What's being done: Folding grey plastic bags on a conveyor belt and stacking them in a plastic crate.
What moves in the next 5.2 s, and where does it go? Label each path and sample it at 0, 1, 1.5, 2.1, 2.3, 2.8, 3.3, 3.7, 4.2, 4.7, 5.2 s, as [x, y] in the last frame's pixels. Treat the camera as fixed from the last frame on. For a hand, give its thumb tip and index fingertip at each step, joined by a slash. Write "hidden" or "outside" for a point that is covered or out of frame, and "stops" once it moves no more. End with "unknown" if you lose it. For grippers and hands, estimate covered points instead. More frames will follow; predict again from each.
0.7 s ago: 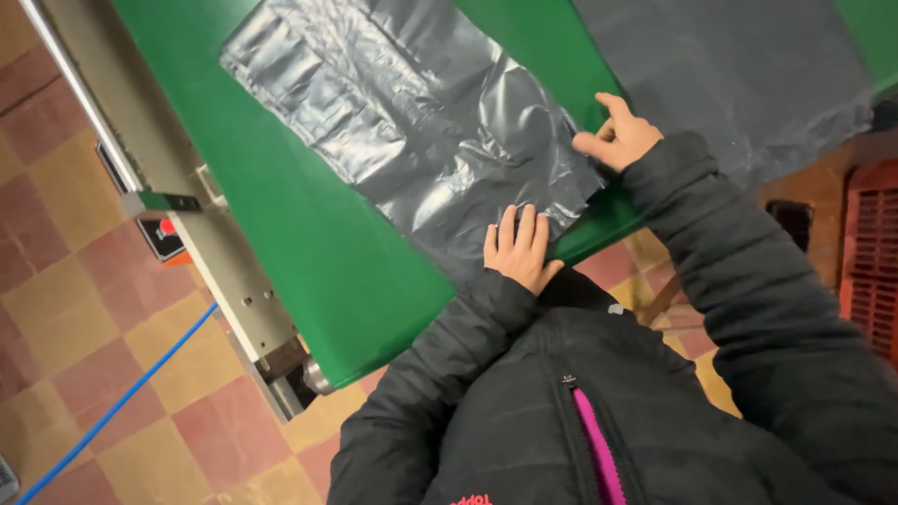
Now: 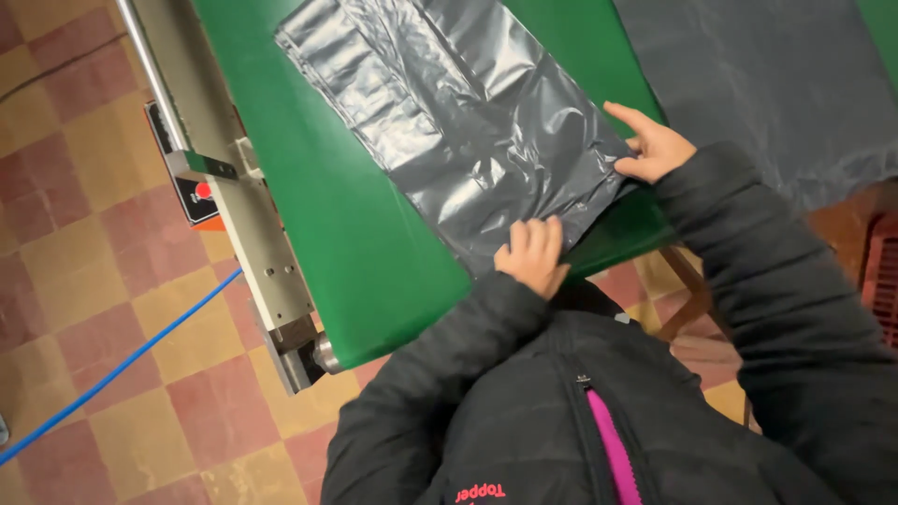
grey plastic bag: [456, 112] [428, 95] [421, 47] outside outside [414, 31] [412, 84] [416, 125] [437, 162] [497, 163] [513, 136]
left hand: [568, 271]/[553, 220] [419, 224]/[418, 215] [361, 101]/[355, 105] [410, 93]/[396, 80] [518, 160]/[511, 125] [507, 156]/[505, 124] [341, 179]/[399, 164] [389, 202]/[369, 187] [450, 265]/[404, 210] [463, 199]/[464, 207] [457, 140]/[441, 155]
right hand: [617, 170]/[611, 107] [637, 119]/[633, 170] [518, 84]/[519, 95] [531, 117]/[532, 88] [486, 123]/[464, 88] [479, 55]/[467, 22] [533, 141]/[512, 132] [523, 185]/[506, 150] [501, 168]/[511, 109] [507, 234]/[496, 228] [543, 169]/[524, 178]

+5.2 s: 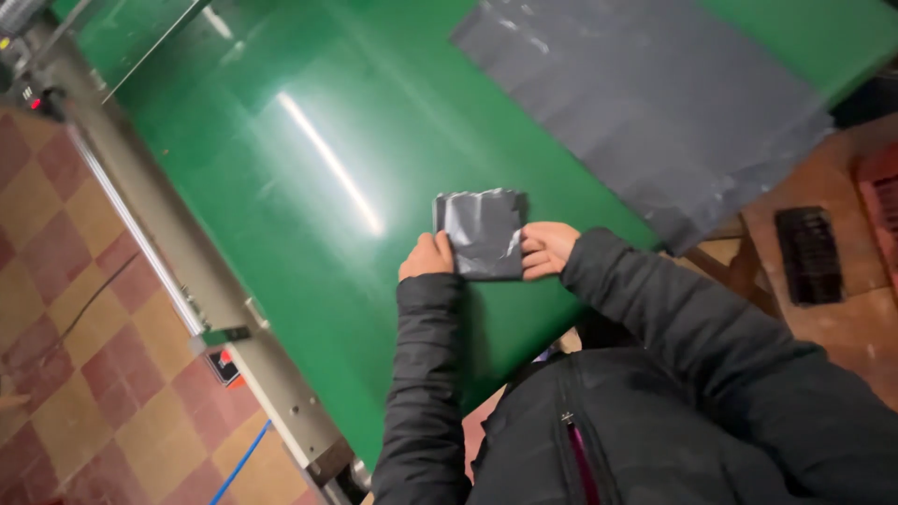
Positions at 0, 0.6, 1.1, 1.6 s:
grey plastic bag: [481, 234] [536, 218] stops
grey plastic bag: [638, 98] [653, 87] [667, 112] [584, 147]
left hand: [442, 234]/[431, 250] [662, 244]/[688, 215] [605, 189]/[607, 190] [482, 153]/[472, 158]
right hand: [527, 235]/[512, 247] [691, 273]/[674, 247] [788, 130]/[775, 116] [606, 60]/[614, 31]

